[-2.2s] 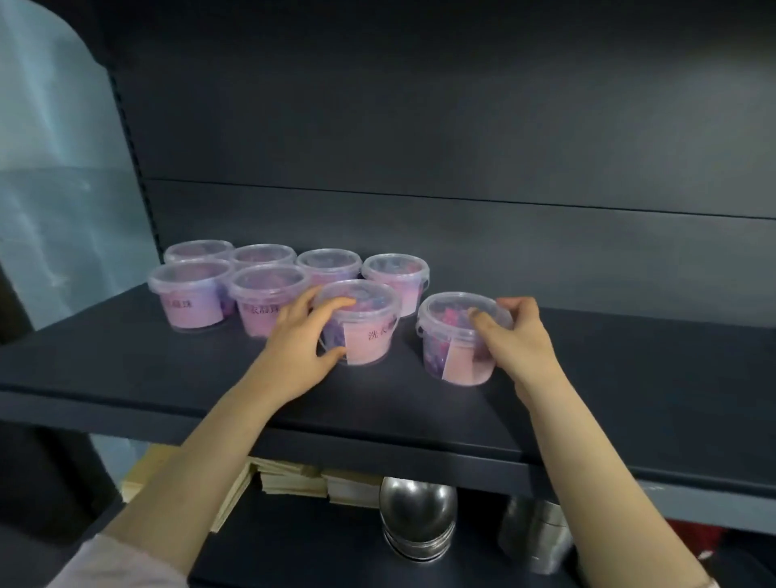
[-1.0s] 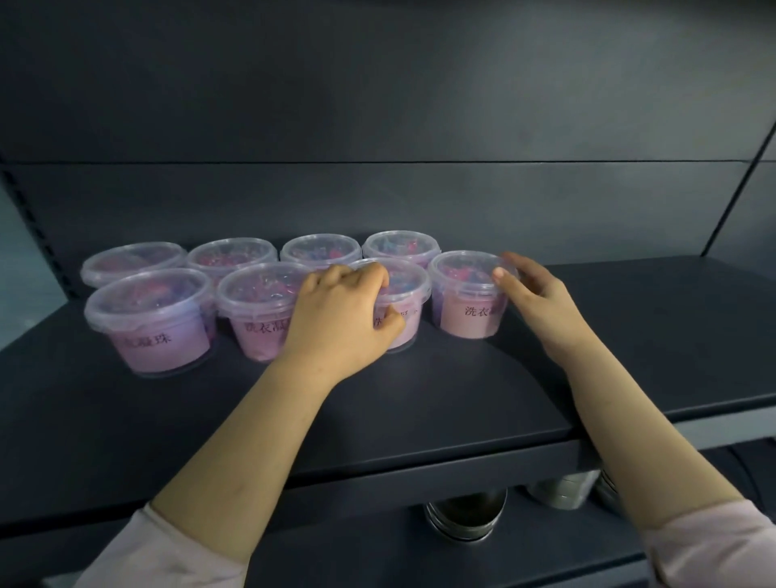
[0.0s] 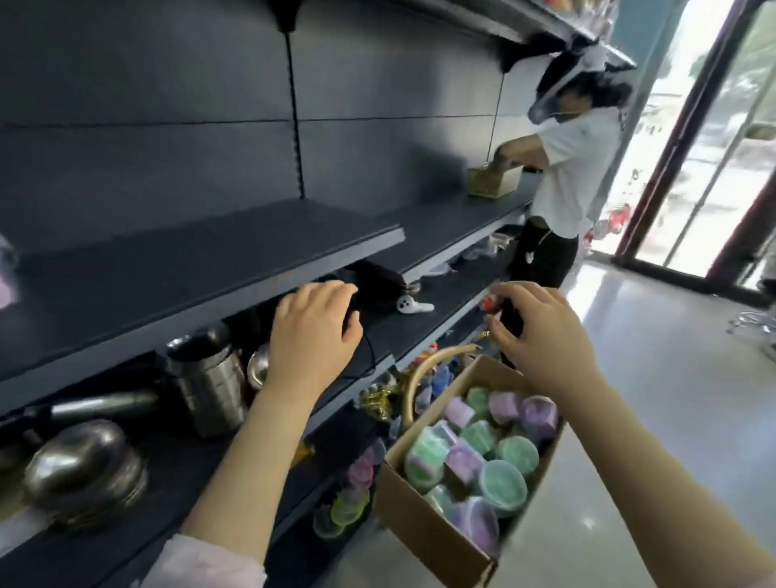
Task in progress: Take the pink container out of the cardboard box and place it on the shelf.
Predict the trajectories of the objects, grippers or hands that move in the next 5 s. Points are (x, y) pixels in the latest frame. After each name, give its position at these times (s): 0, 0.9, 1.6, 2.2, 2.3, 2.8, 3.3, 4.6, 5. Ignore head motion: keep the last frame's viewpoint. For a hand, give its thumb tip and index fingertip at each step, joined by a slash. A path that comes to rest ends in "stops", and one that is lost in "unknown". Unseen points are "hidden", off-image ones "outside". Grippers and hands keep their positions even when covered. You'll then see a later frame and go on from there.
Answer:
pink laundry pod tub: (464, 462) (464, 462) (483, 457) (484, 428) (482, 421) (377, 401) outside hidden hidden
pink laundry pod tub: (540, 417) (540, 417) (540, 408) (534, 412) (528, 405) (424, 366) (89, 320) outside outside
left hand: (353, 314)/(350, 289) (478, 425)/(467, 417) (501, 459)/(471, 434) (488, 409)/(461, 419) (485, 402)/(456, 413) (370, 388)/(336, 378) outside unknown
right hand: (491, 319)/(494, 292) (542, 423)/(555, 411) (543, 419)/(539, 402) (537, 414)/(534, 402) (531, 406)/(529, 394) (435, 373)/(432, 346) (92, 336)/(54, 265) outside outside

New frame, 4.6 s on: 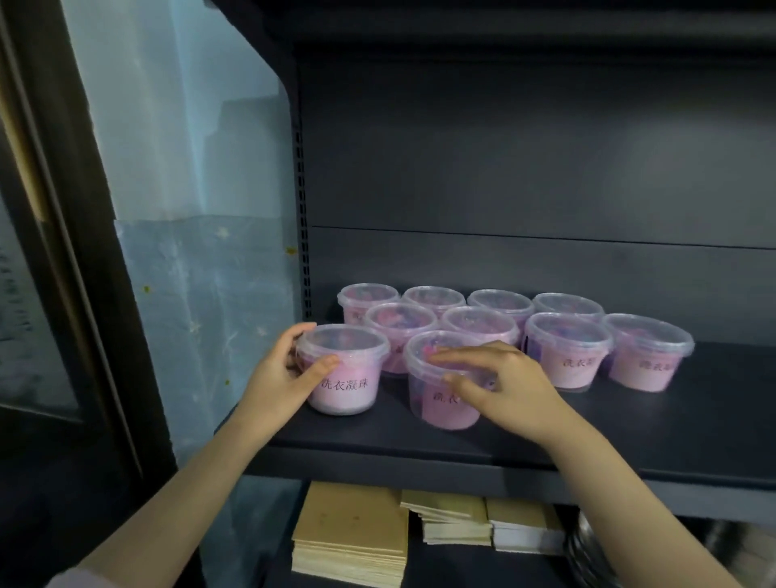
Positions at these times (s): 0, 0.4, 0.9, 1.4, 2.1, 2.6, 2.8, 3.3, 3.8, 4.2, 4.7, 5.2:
pink laundry pod tub: (343, 367) (343, 369) (349, 371) (353, 371) (325, 361) stops
left hand: (335, 356)/(321, 324) (335, 369)/(317, 331) (330, 367)/(319, 322) (337, 374)/(326, 332) (448, 338)/(438, 311) outside unknown
right hand: (446, 376)/(429, 354) (442, 371)/(438, 356) (435, 372)/(446, 348) (434, 375)/(453, 350) (685, 369)/(686, 333) unknown

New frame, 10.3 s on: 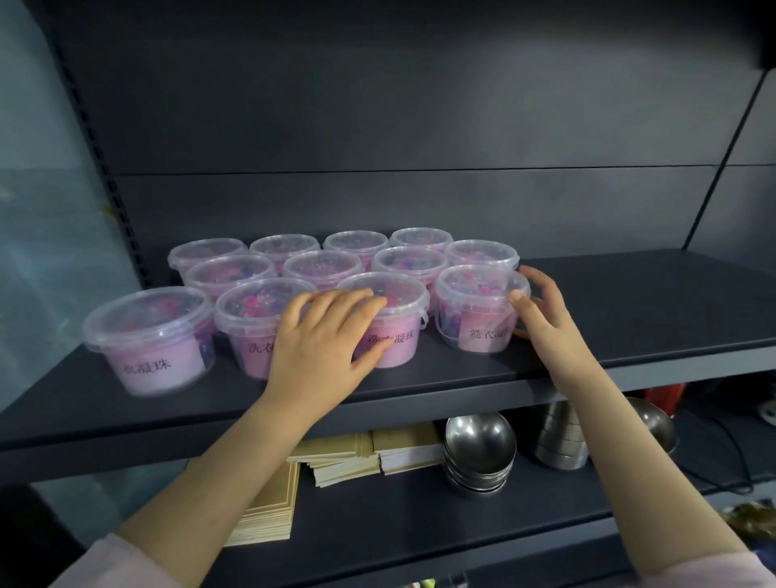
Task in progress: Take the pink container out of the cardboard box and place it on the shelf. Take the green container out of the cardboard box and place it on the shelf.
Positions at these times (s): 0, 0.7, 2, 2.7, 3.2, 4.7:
left hand: (382, 332)/(372, 294) (386, 316)/(379, 274) outside outside outside outside
right hand: (510, 293)/(515, 268) (528, 282)/(530, 255) outside outside outside outside

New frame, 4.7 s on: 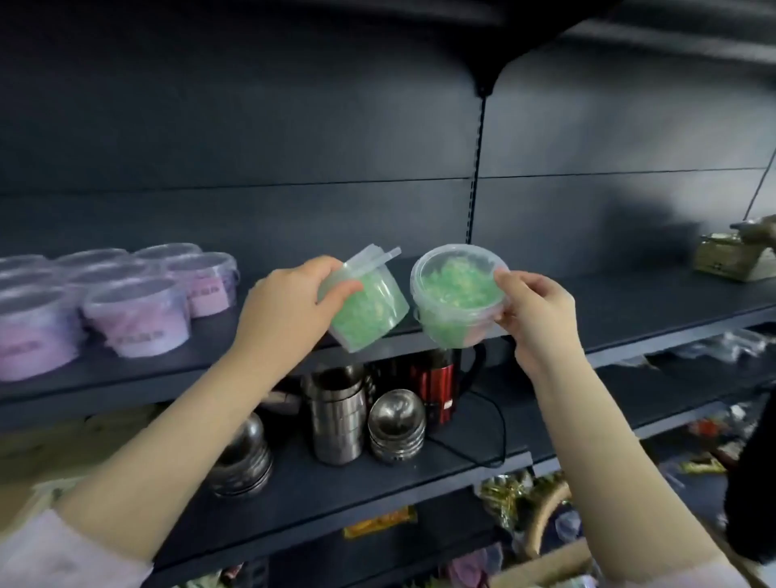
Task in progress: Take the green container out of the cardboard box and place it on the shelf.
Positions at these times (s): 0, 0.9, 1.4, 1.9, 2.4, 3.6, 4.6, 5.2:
green laundry pod tub: (364, 299) (320, 262) (298, 254) (291, 255) (280, 255) (272, 258) stops
green laundry pod tub: (458, 295) (365, 267) (351, 259) (343, 255) (331, 254) (325, 251) stops
left hand: (359, 279)/(346, 272) (332, 251)/(320, 236) (301, 256)/(301, 249) (282, 255)/(283, 244) (276, 253)/(278, 247) (509, 424)/(516, 399) (557, 575)/(553, 554) outside/(553, 576)
right hand: (497, 272)/(496, 281) (384, 239)/(390, 231) (355, 242)/(364, 236) (342, 245)/(357, 234) (335, 248)/(348, 234) (632, 485)/(654, 452) outside outside

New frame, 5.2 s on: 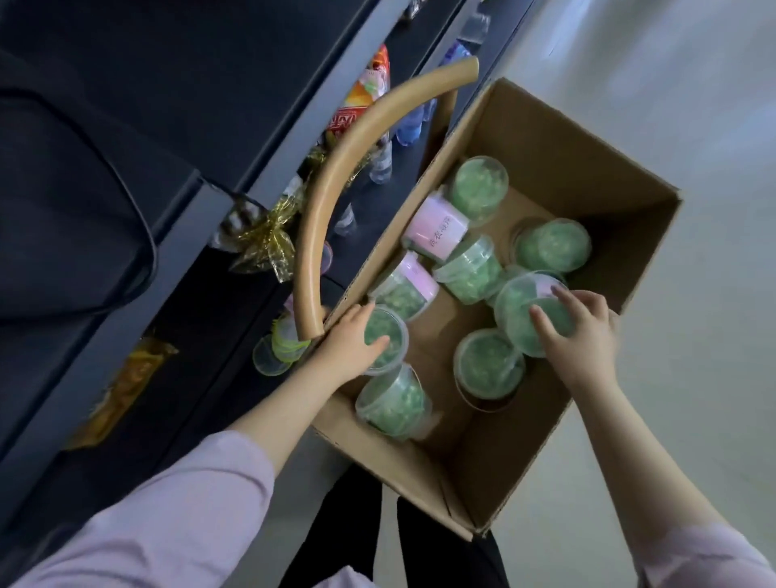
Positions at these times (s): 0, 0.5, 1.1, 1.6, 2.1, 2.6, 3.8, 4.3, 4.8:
green laundry pod tub: (380, 338) (394, 365) (414, 376) (478, 353) hidden hidden hidden hidden hidden
green laundry pod tub: (533, 313) (503, 319) (520, 338) outside hidden hidden hidden hidden hidden
left hand: (386, 334)/(371, 298) (388, 344)/(383, 331) (404, 354)/(398, 344) (377, 300)/(381, 284) unknown
right hand: (535, 307)/(558, 286) (512, 313)/(515, 295) (519, 346)/(534, 321) outside unknown

